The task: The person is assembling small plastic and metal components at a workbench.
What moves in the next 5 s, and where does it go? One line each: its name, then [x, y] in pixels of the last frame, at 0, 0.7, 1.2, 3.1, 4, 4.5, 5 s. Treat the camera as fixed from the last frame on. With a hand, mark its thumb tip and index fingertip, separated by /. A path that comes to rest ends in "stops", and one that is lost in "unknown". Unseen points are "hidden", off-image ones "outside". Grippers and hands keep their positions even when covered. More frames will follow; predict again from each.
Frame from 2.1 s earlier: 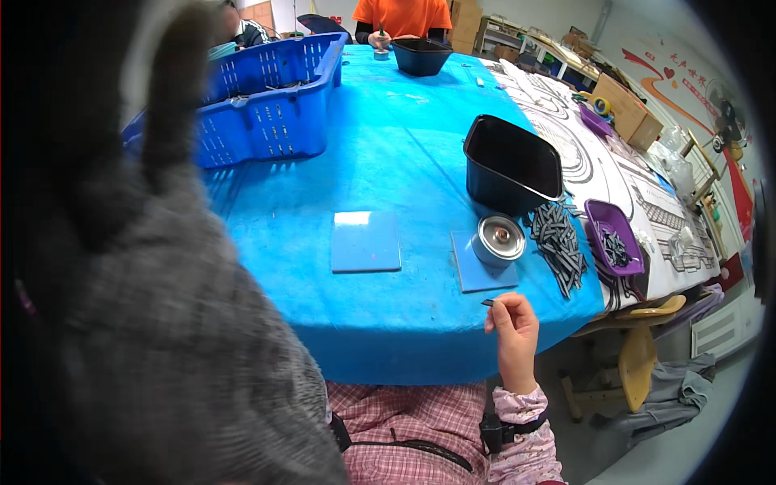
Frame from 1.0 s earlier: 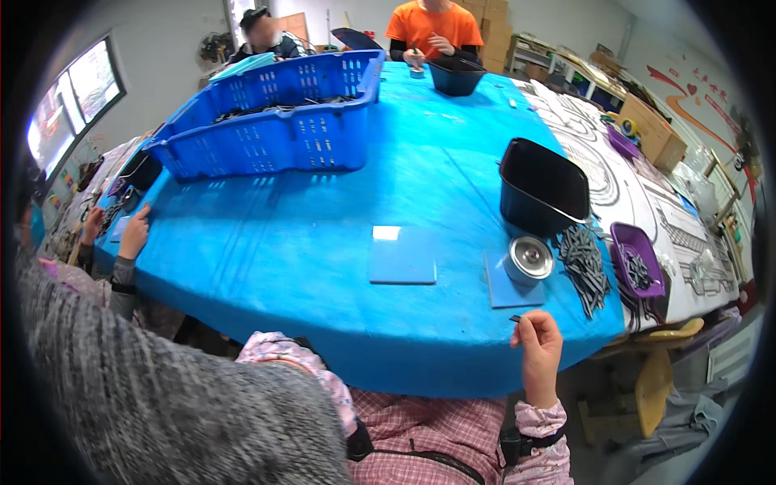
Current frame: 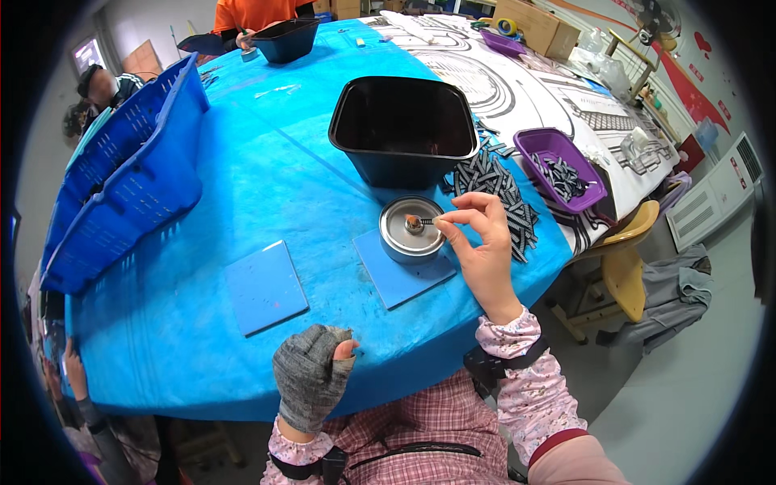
small dark gray ribbed strip: hidden hidden hidden hidden [536, 208] [537, 227] [517, 340]
left hand: [355, 338]/[351, 348] [354, 339]/[350, 346] [347, 332]/[345, 339] [328, 351]/[310, 317] [338, 349]/[341, 328] [343, 341]/[344, 320] [495, 355]/[496, 334]
right hand: [443, 226]/[448, 220] [442, 226]/[446, 219] [443, 223]/[448, 217] [577, 216]/[582, 204] [542, 220]/[544, 206] [551, 233]/[546, 233] [535, 326]/[536, 321]

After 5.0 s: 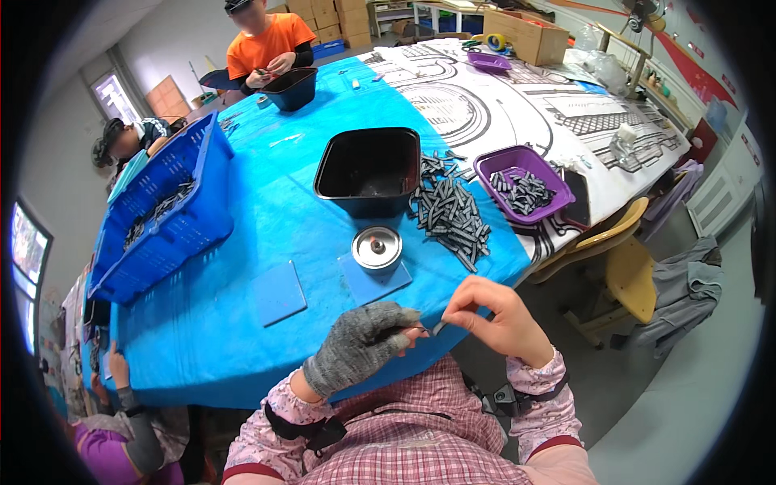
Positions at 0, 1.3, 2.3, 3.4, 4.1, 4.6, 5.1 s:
small dark gray ribbed strip: [438, 327] [376, 311] [368, 319] [392, 239] stops
left hand: [417, 336]/[424, 323] [371, 322]/[363, 308] [365, 328]/[354, 316] [351, 316]/[352, 323] stops
right hand: [453, 318]/[454, 314] [385, 314]/[384, 307] [380, 324]/[377, 320] [406, 239]/[410, 236] [402, 243]/[406, 238] unknown

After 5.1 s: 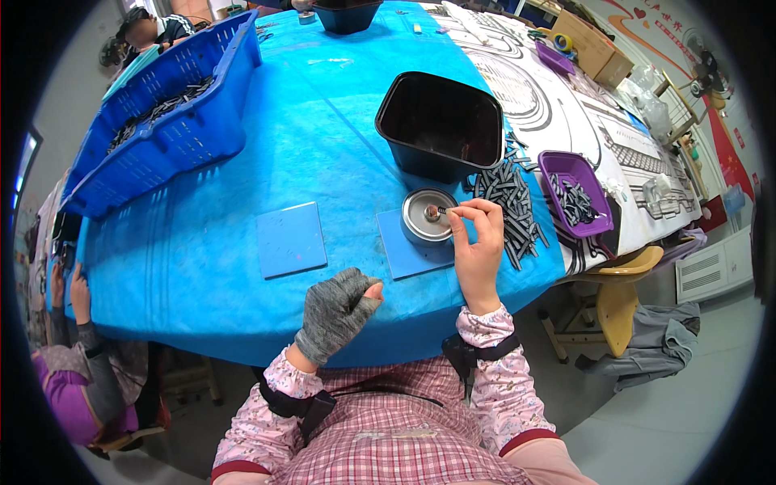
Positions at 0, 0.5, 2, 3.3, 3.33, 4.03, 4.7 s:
small dark gray ribbed strip: [443, 210] [378, 330] hidden hidden hidden hidden hidden
small dark gray ribbed strip: hidden hidden hidden [403, 315] [406, 313] [405, 311] [446, 209]
left hand: [384, 291]/[378, 298] [436, 370]/[415, 266] [301, 294]/[380, 295] [401, 328]/[396, 311] [400, 327]/[395, 311] [394, 323]/[390, 309] [372, 290]/[370, 296]
right hand: [454, 215]/[461, 213] [392, 333]/[386, 324] [545, 240]/[551, 238] [412, 319]/[418, 303] [413, 320]/[419, 305] [419, 318]/[421, 307] [459, 216]/[463, 215]

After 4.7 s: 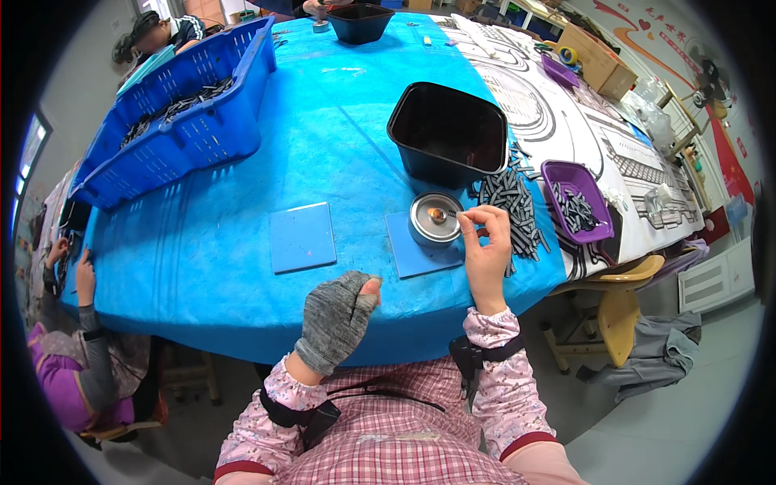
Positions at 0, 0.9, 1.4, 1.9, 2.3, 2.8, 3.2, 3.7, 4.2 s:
small dark gray ribbed strip: [452, 213] [446, 216] [447, 216] [448, 216] [406, 304] [400, 309] [395, 313] hidden hidden

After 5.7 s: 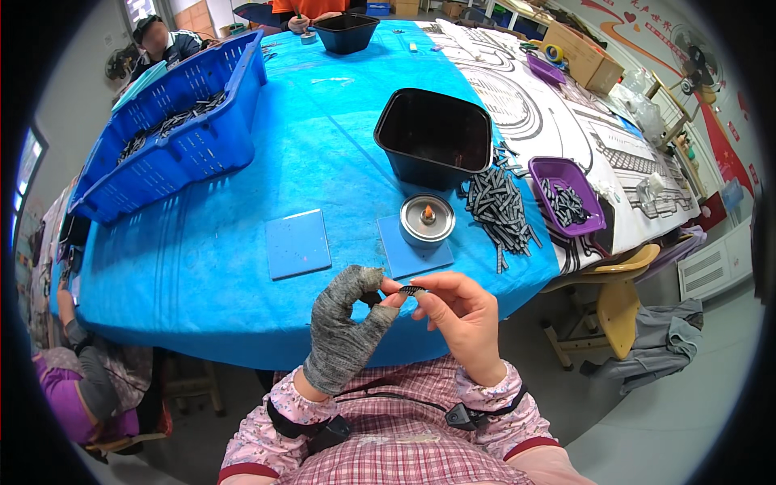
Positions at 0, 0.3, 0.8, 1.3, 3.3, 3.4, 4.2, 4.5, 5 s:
small dark gray ribbed strip: [412, 290] [414, 293] [408, 297] [446, 214] [438, 215] [439, 215] [372, 325] [373, 320] [386, 304]
left hand: [405, 301]/[397, 284] [405, 304]/[399, 289] [406, 305]/[397, 291] [380, 279]/[379, 272] [375, 278]/[378, 287] [375, 278]/[378, 287] [391, 328]/[421, 278] [344, 293]/[415, 263] [361, 306]/[370, 272]
right hand: [424, 299]/[419, 286] [424, 301]/[421, 292] [422, 304]/[422, 299] [457, 220]/[463, 218] [450, 222]/[457, 219] [450, 221]/[457, 218] [385, 325]/[382, 313] [389, 324]/[388, 316] [401, 309]/[398, 301]

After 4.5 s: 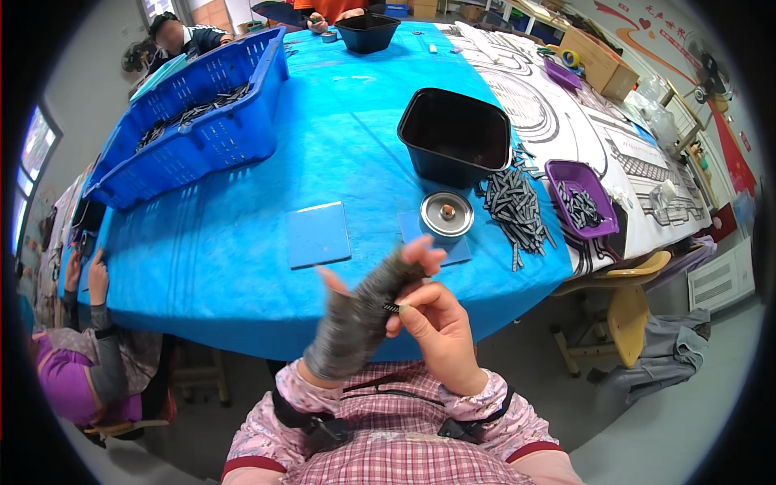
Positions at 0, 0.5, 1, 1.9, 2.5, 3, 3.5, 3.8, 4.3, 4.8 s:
small dark gray ribbed strip: [393, 308] [406, 293] [463, 215] [469, 220] [431, 266] hidden hidden hidden hidden hidden
left hand: [368, 277]/[436, 254] [383, 292]/[391, 262] [368, 265]/[377, 300] [379, 270]/[382, 302] [385, 270]/[394, 267] [395, 297]/[382, 248] [373, 293]/[379, 278] [375, 288]/[378, 274] [391, 290]/[397, 276] [388, 290]/[393, 277]
right hand: [408, 312]/[407, 305] [420, 299]/[418, 291] [473, 225]/[478, 223] [478, 224]/[480, 226] [444, 271]/[441, 269] [526, 242]/[525, 239] [753, 256]/[730, 224] [734, 177]/[696, 141] [705, 116]/[657, 82] [684, 99]/[634, 73]

